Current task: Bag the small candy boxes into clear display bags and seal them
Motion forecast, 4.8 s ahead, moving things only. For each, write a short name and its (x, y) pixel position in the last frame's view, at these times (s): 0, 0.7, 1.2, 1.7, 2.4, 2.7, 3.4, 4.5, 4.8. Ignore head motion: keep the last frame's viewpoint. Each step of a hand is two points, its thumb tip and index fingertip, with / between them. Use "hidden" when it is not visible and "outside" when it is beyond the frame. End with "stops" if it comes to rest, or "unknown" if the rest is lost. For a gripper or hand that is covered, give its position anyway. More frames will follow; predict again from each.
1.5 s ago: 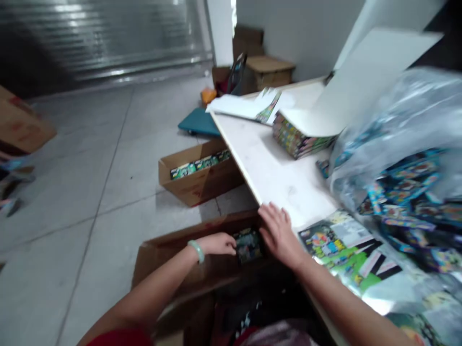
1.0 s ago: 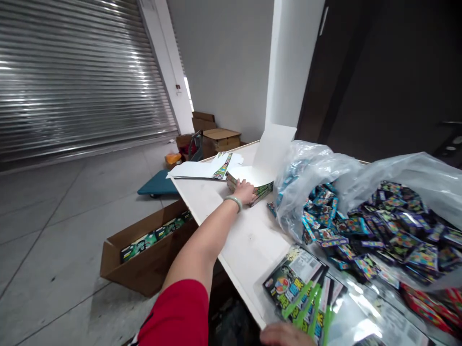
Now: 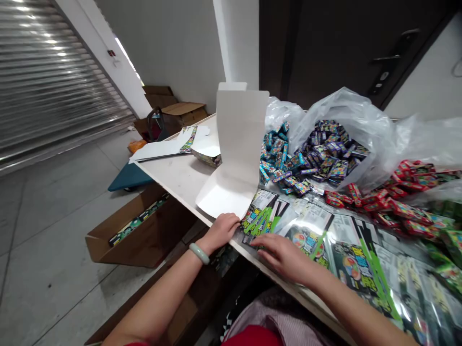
white open-lid display box: (234, 170) (244, 169) stops
black and green printed display bag: hidden hidden (308, 251) (312, 238) (337, 245) (382, 260) (415, 289) (375, 287) (381, 309)
left hand: (239, 223)/(238, 227) (232, 219)/(233, 223) (266, 274)/(271, 237) (293, 268)/(305, 247) (316, 254)/(319, 223) (355, 235)/(362, 234) (369, 245)/(359, 230) (356, 267)/(349, 257) (360, 264)/(349, 241)
right hand: (261, 250)/(250, 246) (253, 217)/(253, 211) (277, 227)/(273, 218) (317, 221)/(313, 210) (350, 214)/(353, 215) (394, 255)/(377, 243) (409, 285)/(404, 252) (370, 309)/(358, 293) (384, 336)/(376, 309)

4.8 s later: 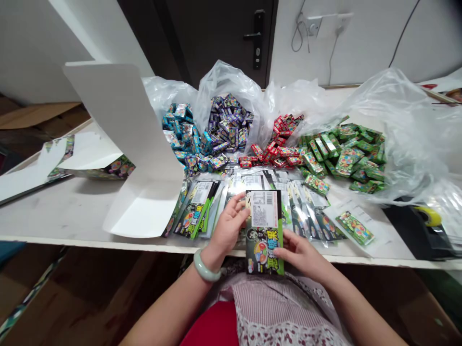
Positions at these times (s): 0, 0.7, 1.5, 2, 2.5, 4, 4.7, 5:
black and green printed display bag: (264, 232) (274, 257) (270, 264) (270, 261) (271, 260) (273, 253) (269, 255) (269, 254)
left hand: (252, 207)/(248, 194) (260, 214)/(261, 217) (261, 216)/(258, 213) (262, 217)/(260, 220) (255, 228)/(259, 222) (265, 210)/(265, 211) (262, 217)/(259, 221) (258, 220)/(263, 225)
right hand: (275, 247)/(272, 232) (296, 218)/(295, 223) (281, 215)/(283, 218) (287, 219)/(285, 225) (289, 232)/(284, 219) (293, 215)/(293, 217) (289, 218)/(289, 222) (294, 221)/(292, 227)

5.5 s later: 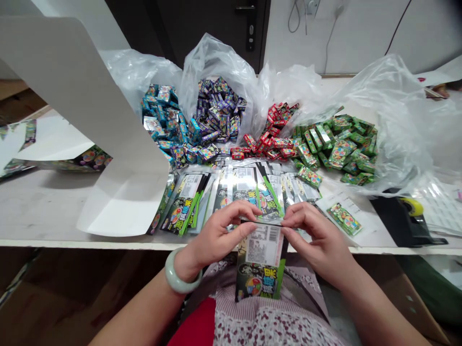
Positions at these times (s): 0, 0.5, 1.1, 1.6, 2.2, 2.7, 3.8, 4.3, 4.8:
black and green printed display bag: (261, 259) (266, 260) (261, 221) (283, 242) (291, 252) (280, 248) (283, 252) (283, 256) (240, 200)
left hand: (253, 226)/(256, 225) (258, 231)/(262, 228) (241, 190)/(238, 186) (267, 210)/(263, 209) (279, 222)/(284, 222) (272, 216)/(276, 215) (289, 222)/(281, 214) (282, 226)/(286, 215) (218, 181)/(217, 173)
right hand: (286, 229)/(286, 232) (290, 229)/(290, 231) (385, 210)/(378, 206) (362, 208)/(363, 211) (313, 217)/(318, 221) (289, 208)/(295, 210) (286, 214)/(294, 214) (274, 219)/(280, 218) (312, 173)/(311, 172)

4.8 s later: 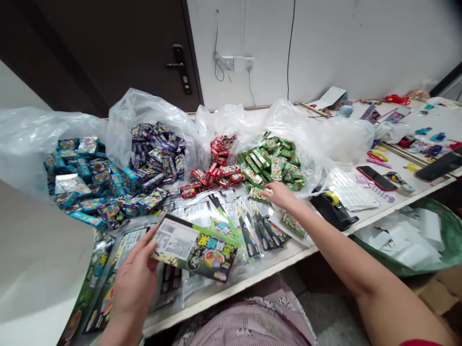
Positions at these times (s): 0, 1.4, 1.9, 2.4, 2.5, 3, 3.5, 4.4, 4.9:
black and green printed display bag: (193, 248) (199, 241) (200, 255) (191, 247) (182, 247) (170, 243) (176, 243) (193, 247) (190, 252)
small green candy box: (260, 194) (234, 219) (237, 242) (226, 236) hidden hidden hidden hidden hidden
small red candy box: hidden hidden hidden hidden hidden (224, 174) (234, 216) (222, 228) (221, 237)
left hand: (161, 237)/(161, 226) (188, 267)/(183, 223) (185, 284)/(187, 236) (178, 272)/(171, 233) (174, 271)/(165, 233) (164, 267)/(151, 232) (169, 268)/(158, 231) (185, 280)/(177, 233) (177, 285)/(173, 238)
right hand: (260, 194)/(260, 193) (243, 237)/(228, 211) (248, 248)/(221, 234) (222, 239)/(206, 221) (225, 209)/(217, 200) (228, 172)/(227, 171) (226, 198)/(235, 199) (229, 238)/(207, 217) (231, 249)/(207, 227)

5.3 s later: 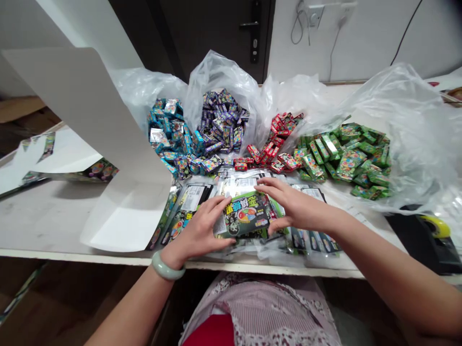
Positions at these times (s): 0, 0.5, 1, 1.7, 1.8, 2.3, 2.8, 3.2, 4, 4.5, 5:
black and green printed display bag: (245, 215) (217, 212) (197, 215) (211, 210) (213, 209) (226, 215) (224, 211) (207, 220) (198, 213) (223, 212) (228, 225)
small purple candy box: hidden (207, 165) (206, 162) (260, 193) (261, 196) (254, 207) (238, 195) hidden hidden hidden hidden
small blue candy box: hidden hidden hidden hidden hidden hidden hidden hidden (250, 185) (262, 206) (262, 220)
left hand: (230, 239)/(230, 199) (213, 238)/(205, 198) (190, 238)/(177, 201) (203, 229)/(199, 195) (205, 230)/(202, 196) (213, 237)/(213, 198) (217, 237)/(212, 198) (202, 250)/(190, 204) (196, 233)/(187, 200) (213, 234)/(212, 198) (215, 247)/(218, 207)
right hand: (268, 228)/(257, 190) (236, 169)/(234, 167) (217, 161)/(216, 161) (262, 213)/(256, 182) (259, 210)/(258, 184) (267, 218)/(244, 196) (245, 208)/(234, 188) (214, 169)/(210, 169) (259, 188)/(255, 184) (261, 213)/(263, 191) (274, 231)/(249, 211)

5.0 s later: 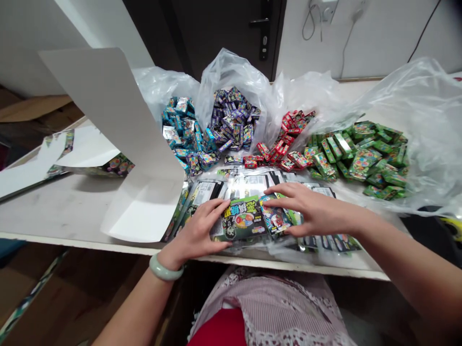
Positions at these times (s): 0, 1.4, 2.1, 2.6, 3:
black and green printed display bag: (240, 219) (275, 263) (277, 263) (264, 279) (229, 275)
small blue candy box: (275, 215) (269, 225) (272, 225) (260, 239) (239, 254)
left hand: (228, 241)/(231, 202) (265, 255)/(261, 220) (266, 259)/(266, 223) (253, 275)/(250, 235) (159, 262)/(142, 237)
right hand: (287, 227)/(262, 206) (283, 238)/(272, 225) (286, 243)/(277, 225) (278, 263)/(267, 241) (262, 282)/(249, 293)

